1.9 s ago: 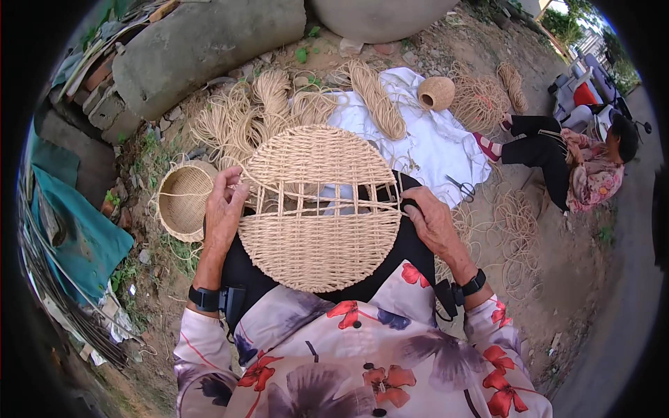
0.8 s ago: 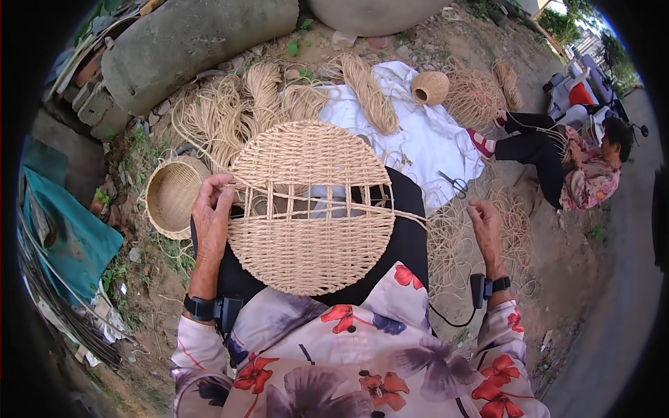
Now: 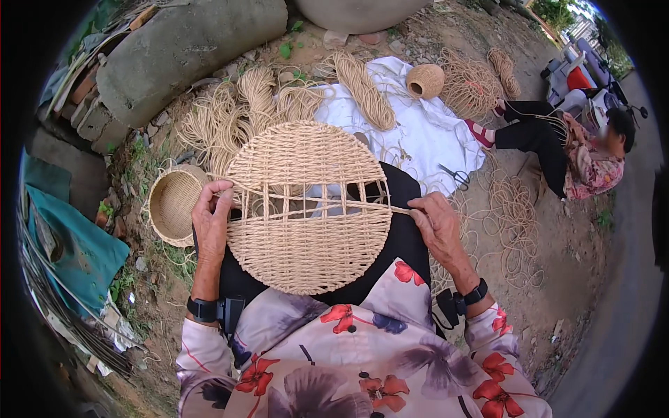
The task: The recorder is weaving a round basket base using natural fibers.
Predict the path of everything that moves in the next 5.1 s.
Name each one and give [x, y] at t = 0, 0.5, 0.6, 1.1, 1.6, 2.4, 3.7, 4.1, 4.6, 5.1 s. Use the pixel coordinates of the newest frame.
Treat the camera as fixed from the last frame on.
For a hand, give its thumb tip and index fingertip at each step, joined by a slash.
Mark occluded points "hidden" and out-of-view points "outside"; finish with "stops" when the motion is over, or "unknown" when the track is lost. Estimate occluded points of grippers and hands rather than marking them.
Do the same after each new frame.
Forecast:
tan weaving cord: [361, 204] [410, 208] [412, 209] [352, 203] [396, 212] [395, 205] [391, 180] [398, 180] [386, 191] [365, 193]
left hand: [229, 190]/[229, 185] [229, 192]/[230, 187] [229, 191]/[230, 186] [229, 193]/[229, 188] [296, 210]/[297, 195] [358, 217]/[362, 207] [347, 194]/[351, 177] [363, 205]/[380, 172] [360, 203]/[358, 183] [335, 212]/[331, 206]
right hand: [416, 210]/[417, 206] [497, 218]/[499, 217] [501, 220]/[504, 217] [401, 209]/[403, 209] [490, 234]/[491, 229] [408, 206]/[408, 212] [365, 223]/[368, 199] [372, 217]/[370, 206] [369, 231]/[373, 200] [365, 229]/[367, 201]

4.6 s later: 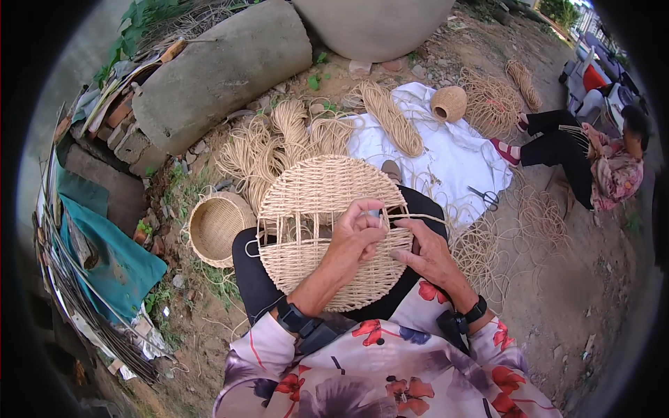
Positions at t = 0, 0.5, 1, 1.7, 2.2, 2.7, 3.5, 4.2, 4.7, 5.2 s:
tan weaving cord: [410, 216] [391, 219] [371, 231] [361, 228] [351, 225] [404, 219] [325, 233] [314, 230] [328, 233] [297, 227]
left hand: [385, 229]/[383, 210] [363, 238]/[360, 232] [360, 237]/[355, 234] [334, 233]/[336, 221] [333, 228]/[343, 215] [346, 231]/[371, 204] [270, 236]/[265, 216] [305, 246]/[301, 231] [315, 236]/[328, 211] [285, 238]/[281, 211]
right hand: [395, 254]/[399, 226] [392, 253]/[393, 226] [398, 234]/[391, 221] [387, 223]/[387, 220] [365, 227]/[371, 227] [363, 230]/[364, 225] [404, 216]/[404, 196] [333, 237]/[324, 225] [335, 229]/[339, 224] [396, 205]/[402, 206]

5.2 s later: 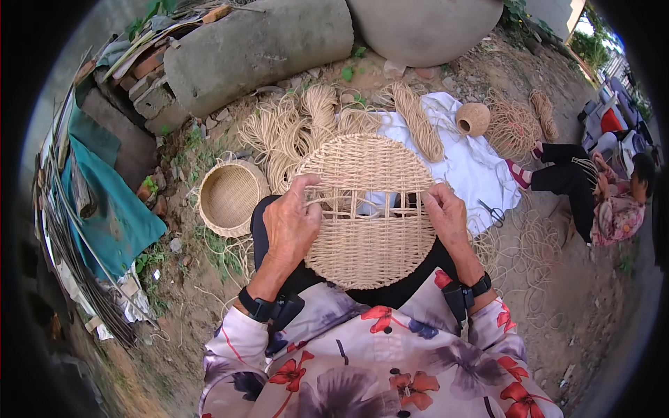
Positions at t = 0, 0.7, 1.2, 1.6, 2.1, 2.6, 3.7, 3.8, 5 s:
tan weaving cord: [329, 200] [315, 220] [302, 214] [332, 202] [297, 206] [282, 208] [251, 208] [248, 210] [300, 208]
left hand: [314, 208]/[316, 181] [301, 205]/[292, 209] [287, 200]/[294, 208] [318, 202]/[335, 179] [278, 210]/[275, 189] [262, 207]/[254, 185] [202, 212]/[199, 216] [189, 218]/[186, 221] [289, 213]/[282, 206]
right hand: [424, 196]/[428, 199] [427, 193]/[430, 196] [319, 229]/[318, 218] [348, 209]/[354, 209] [389, 255]/[378, 240] [390, 262]/[377, 245] [407, 264]/[402, 253] stops

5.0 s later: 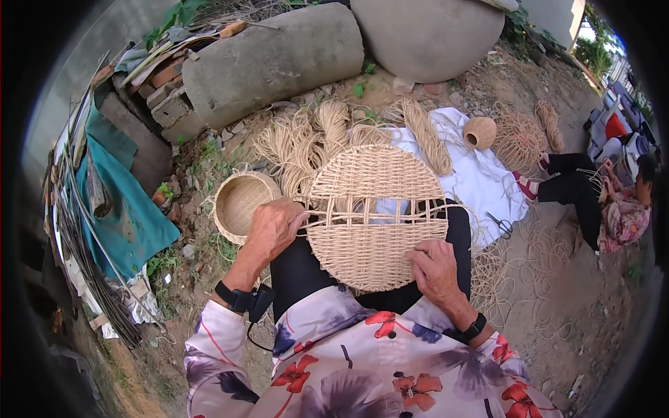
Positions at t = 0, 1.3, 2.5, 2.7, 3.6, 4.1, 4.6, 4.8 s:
tan weaving cord: [316, 213] [311, 222] [311, 229] [301, 229] [313, 242] [315, 235] [312, 229] [311, 229]
left hand: [305, 218]/[298, 211] [299, 225]/[294, 206] [300, 232]/[292, 231] [295, 220]/[300, 232] [321, 222]/[324, 215] [320, 222]/[320, 219] stops
right hand: [417, 265]/[412, 255] [437, 235]/[427, 221] [326, 228]/[324, 224] [324, 226]/[328, 222] [322, 222]/[332, 213] [346, 216]/[346, 210] [345, 221]/[335, 218] [347, 215]/[339, 209]

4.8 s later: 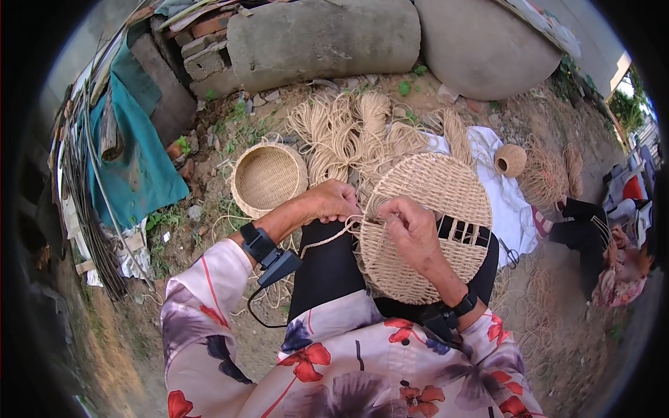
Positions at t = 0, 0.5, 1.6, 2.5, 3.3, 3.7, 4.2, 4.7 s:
tan weaving cord: [348, 224] [347, 224] [361, 218] [347, 228] [337, 230] [340, 235] [344, 234] [358, 218]
right hand: [391, 219]/[384, 211] [377, 218]/[377, 205] [375, 215]/[375, 205] [365, 227]/[365, 224] [366, 219]/[368, 213] [379, 219]/[377, 207] [375, 224]/[369, 209] [369, 220]/[368, 206]

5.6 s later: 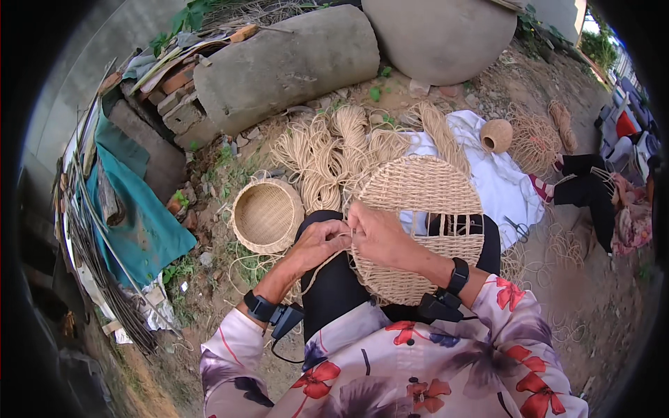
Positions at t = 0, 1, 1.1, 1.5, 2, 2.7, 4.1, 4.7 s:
tan weaving cord: [340, 249] [408, 227] [438, 224] [390, 234] [388, 227] [376, 305] [342, 293] [382, 209]
left hand: [351, 240]/[350, 240] [341, 239]/[339, 237] [341, 242]/[340, 240] [338, 230]/[346, 234] [342, 228]/[344, 236] [341, 224]/[345, 229] [343, 232]/[349, 228] [376, 223]/[370, 216]
right hand: [349, 239]/[354, 224] [484, 228]/[495, 222] [542, 213]/[546, 216] [449, 229]/[450, 227] [436, 225]/[442, 225] [402, 276]/[401, 272] [373, 252]/[379, 250] [403, 205]/[408, 202]

